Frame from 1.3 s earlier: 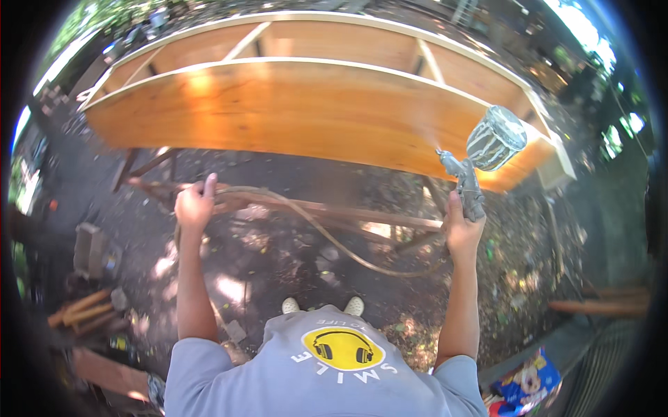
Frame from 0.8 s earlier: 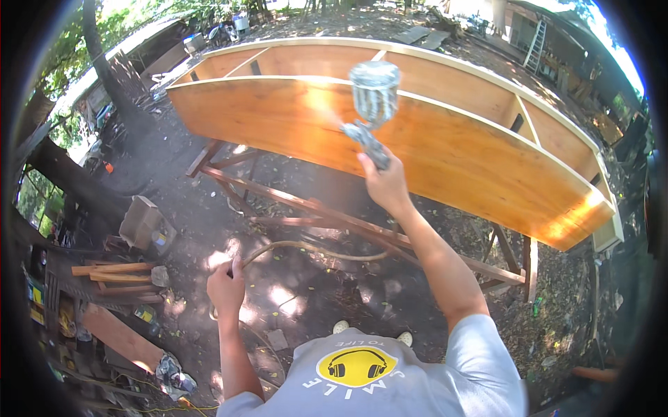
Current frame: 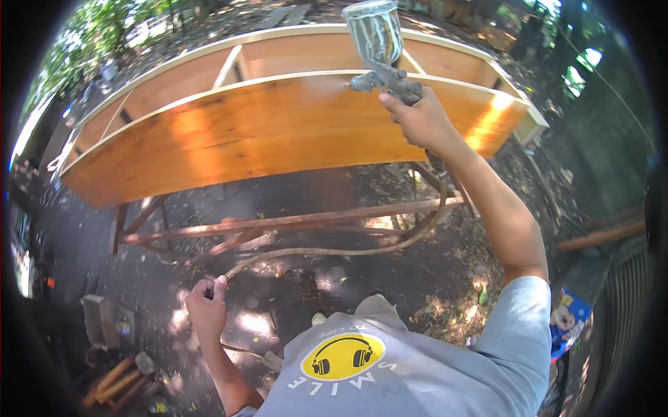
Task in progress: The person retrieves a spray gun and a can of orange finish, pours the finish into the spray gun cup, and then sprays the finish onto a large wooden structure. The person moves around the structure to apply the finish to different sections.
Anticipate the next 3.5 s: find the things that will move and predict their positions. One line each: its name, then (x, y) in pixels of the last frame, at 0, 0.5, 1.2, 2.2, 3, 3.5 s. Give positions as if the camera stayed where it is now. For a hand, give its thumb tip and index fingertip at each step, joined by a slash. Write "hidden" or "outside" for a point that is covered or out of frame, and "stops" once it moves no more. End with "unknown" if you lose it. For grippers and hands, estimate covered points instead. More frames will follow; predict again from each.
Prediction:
metal spray gun with cup: (384, 68) (543, 108) (561, 96) (345, 7) (113, 78) (64, 124)
tan air hose: (350, 252) (472, 231) (527, 200) (365, 273) (153, 258) (98, 246)
left hand: (221, 279)/(219, 294) (325, 233)/(316, 243) (403, 209)/(393, 217) (215, 370)/(220, 378) (144, 376)/(151, 381) (100, 349)/(107, 357)
right hand: (384, 96)/(388, 104) (534, 126)/(536, 133) (563, 100)/(563, 115) (345, 6)/(359, 32) (108, 78)/(121, 82) (58, 126)/(69, 128)

